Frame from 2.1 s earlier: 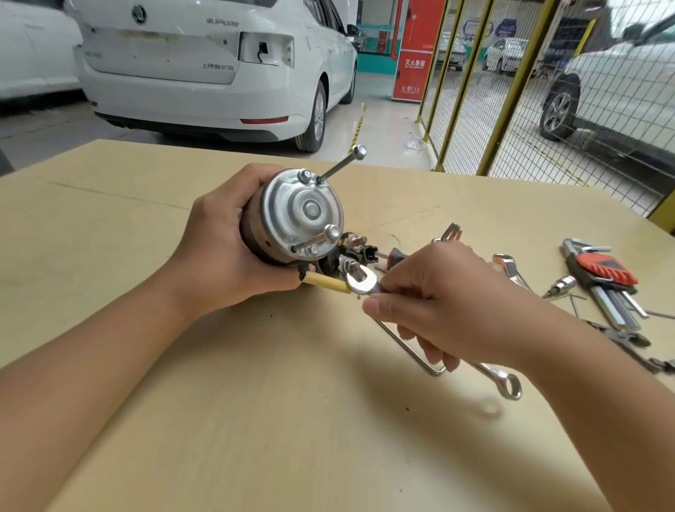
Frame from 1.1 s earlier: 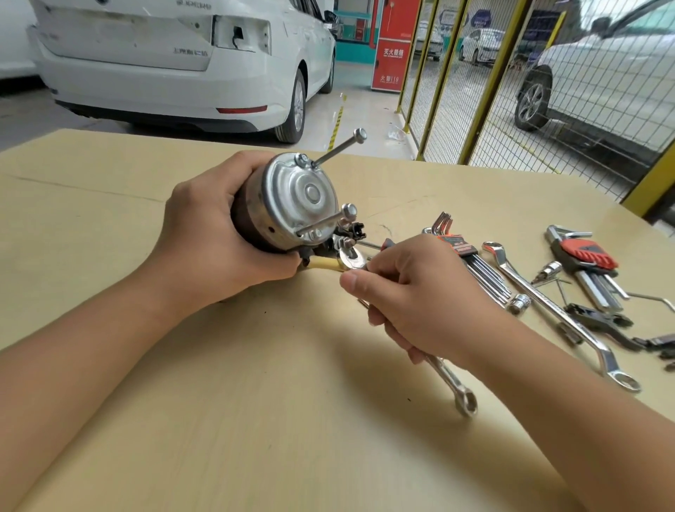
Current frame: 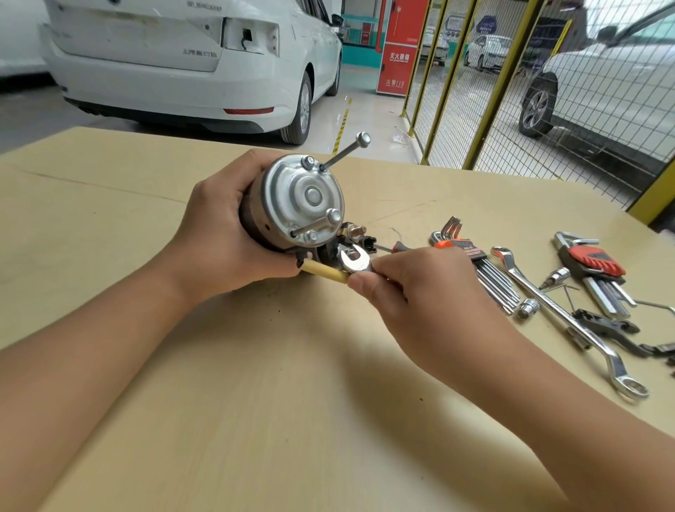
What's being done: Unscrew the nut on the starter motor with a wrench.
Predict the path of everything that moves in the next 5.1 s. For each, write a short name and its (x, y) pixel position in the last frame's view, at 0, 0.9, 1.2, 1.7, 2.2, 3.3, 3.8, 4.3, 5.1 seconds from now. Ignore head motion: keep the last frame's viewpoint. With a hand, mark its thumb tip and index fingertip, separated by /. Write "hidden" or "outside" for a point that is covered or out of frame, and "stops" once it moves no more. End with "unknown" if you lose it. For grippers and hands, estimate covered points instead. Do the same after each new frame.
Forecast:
silver combination wrench: (356, 260) (351, 261) (353, 266) (411, 340) (355, 267) (384, 332) (376, 334) stops
left hand: (307, 257)/(304, 161) (287, 261)/(308, 169) (293, 261)/(306, 164) (300, 258)/(309, 164) (293, 266)/(307, 170) (296, 268)/(310, 169) (304, 267)/(313, 169) (306, 266)/(313, 166) (304, 262)/(319, 163)
right hand: (351, 275)/(389, 309) (351, 269)/(379, 285) (343, 282)/(385, 317) (345, 277)/(375, 315) (342, 277)/(384, 311) (382, 347)/(415, 331) (355, 254)/(365, 257) (359, 260)/(371, 266) (378, 280)/(373, 268)

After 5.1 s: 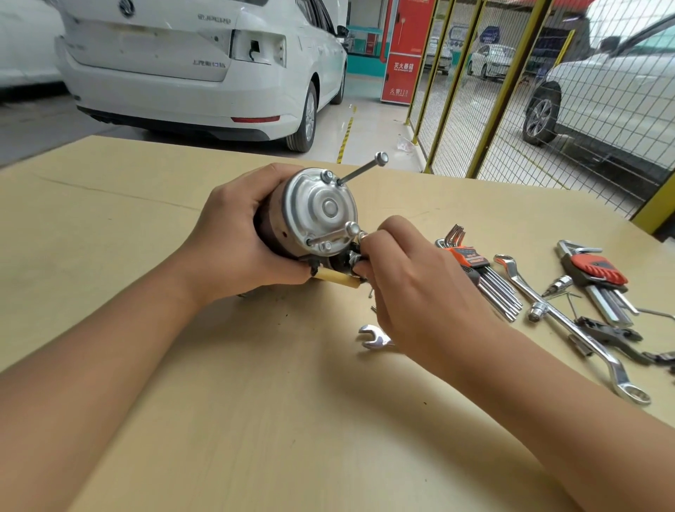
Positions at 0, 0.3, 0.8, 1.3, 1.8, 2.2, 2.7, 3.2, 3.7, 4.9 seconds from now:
silver combination wrench: (378, 338) (378, 338) (453, 341) (443, 322) (396, 358) (388, 368) (392, 369) (397, 359) (423, 327) (360, 369)
right hand: (382, 286)/(378, 274) (359, 264)/(376, 268) (406, 320)/(418, 317) (391, 292)/(417, 277) (359, 304)/(393, 288) (352, 306)/(374, 300) (350, 306)/(357, 323) (353, 301)/(354, 322) (373, 287)/(390, 311) (337, 295)/(332, 333)

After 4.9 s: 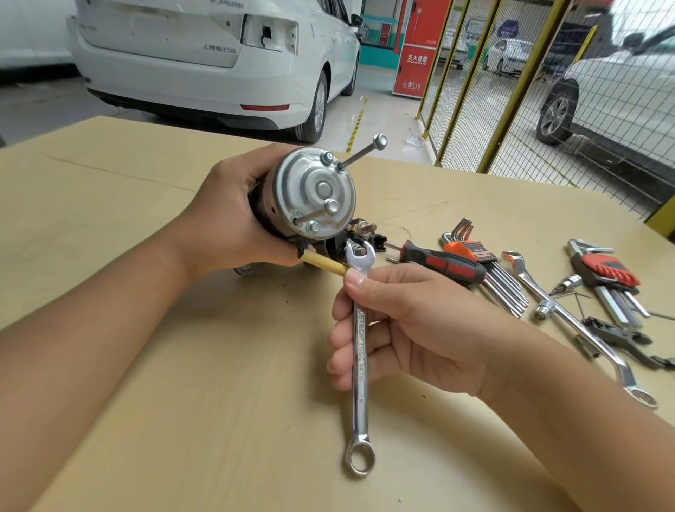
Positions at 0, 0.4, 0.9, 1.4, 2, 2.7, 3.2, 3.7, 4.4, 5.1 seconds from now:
silver combination wrench: (360, 357) (416, 337) (408, 298) (387, 325) stops
cylindrical motor body with silver cap and yellow lead: (306, 195) (305, 195) (306, 195) (313, 207) (313, 196) stops
starter gear housing with solenoid: (340, 243) (340, 243) (341, 243) (343, 258) (344, 246) stops
left hand: (304, 250)/(321, 160) (305, 251)/(326, 159) (304, 251)/(325, 160) (305, 263)/(330, 170) (308, 254)/(332, 160) stops
right hand: (339, 282)/(333, 320) (360, 277)/(358, 311) (396, 327)/(438, 314) (359, 258)/(371, 255) (365, 247)/(366, 239) (370, 242)/(375, 248) (365, 246)/(363, 244) (359, 240)/(374, 245) (359, 247)/(361, 235) (364, 250)/(362, 237)

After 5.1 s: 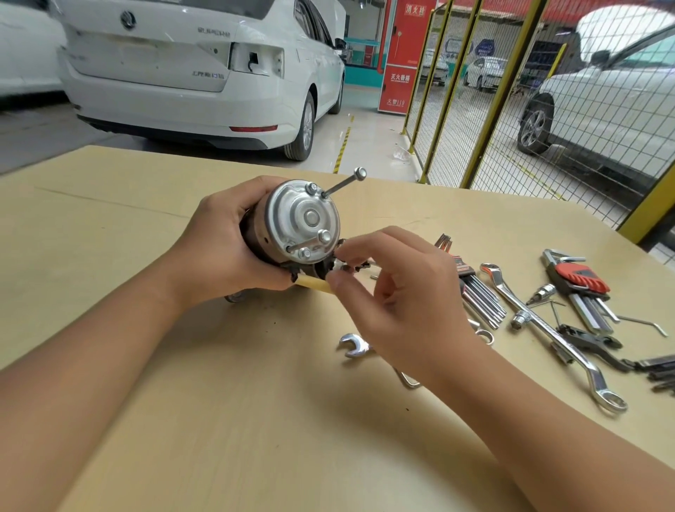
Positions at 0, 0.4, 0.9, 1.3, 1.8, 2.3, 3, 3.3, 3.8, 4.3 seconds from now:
small hex nut: (342, 265) (343, 262) (342, 265) (346, 270) (345, 265) (344, 271) (354, 251) hidden hidden hidden
right hand: (345, 271)/(343, 259) (348, 269)/(348, 257) (350, 271)/(344, 258) (356, 283)/(340, 261) (338, 268)/(353, 261) (354, 280)/(342, 263) (357, 260)/(364, 263) (351, 283)/(347, 295) (341, 269)/(349, 291) (348, 288)/(351, 293)

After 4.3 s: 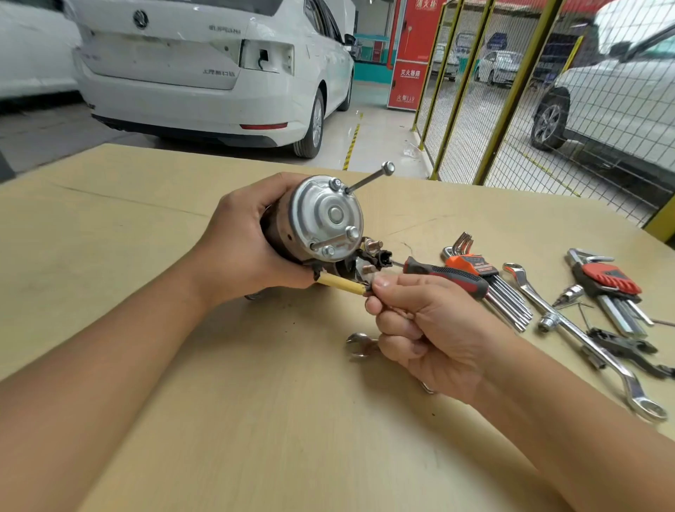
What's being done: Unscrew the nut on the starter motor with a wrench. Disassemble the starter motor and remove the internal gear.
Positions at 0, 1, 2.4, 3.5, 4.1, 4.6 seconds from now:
cylindrical motor body with silver cap and yellow lead: (315, 219) (318, 218) (333, 223) (319, 217) (323, 226) (319, 231)
starter gear housing with solenoid: (353, 263) (355, 262) (363, 268) (357, 258) (286, 201) (284, 198)
left hand: (316, 273)/(330, 185) (320, 273)/(332, 184) (338, 273)/(344, 188) (324, 269)/(328, 181) (318, 281)/(321, 190) (308, 280)/(313, 183)
right hand: (369, 287)/(374, 292) (373, 286)/(371, 286) (378, 269)/(404, 286) (356, 274)/(372, 219) (318, 270)/(321, 184) (318, 270)/(315, 188)

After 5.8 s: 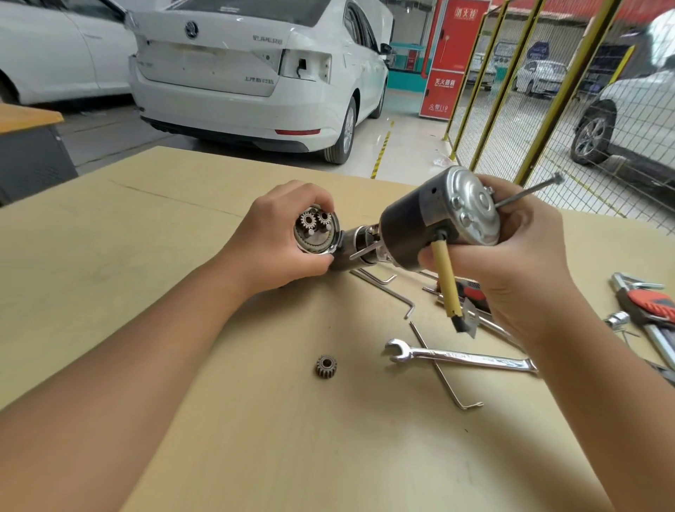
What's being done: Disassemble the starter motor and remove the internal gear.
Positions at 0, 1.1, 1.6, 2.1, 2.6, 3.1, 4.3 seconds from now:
cylindrical motor body with silver cap and yellow lead: hidden (473, 257) (484, 194) (405, 192) (388, 198) stops
starter gear housing with solenoid: (329, 238) (337, 232) (334, 228) (329, 228) (326, 223) (323, 224) (323, 230)
small hex nut: hidden hidden hidden hidden hidden (429, 221) (422, 243)
left hand: (324, 257)/(329, 214) (355, 239)/(353, 191) (335, 214)/(329, 185) (323, 216)/(319, 184) (327, 208)/(305, 162) (321, 199)/(304, 168) (311, 259)/(317, 189)
right hand: (422, 267)/(437, 192) (403, 269)/(433, 194) (468, 189)/(465, 200) (396, 194)/(413, 210) (435, 176)/(451, 194) (428, 226)/(438, 227) (403, 183)/(399, 196)

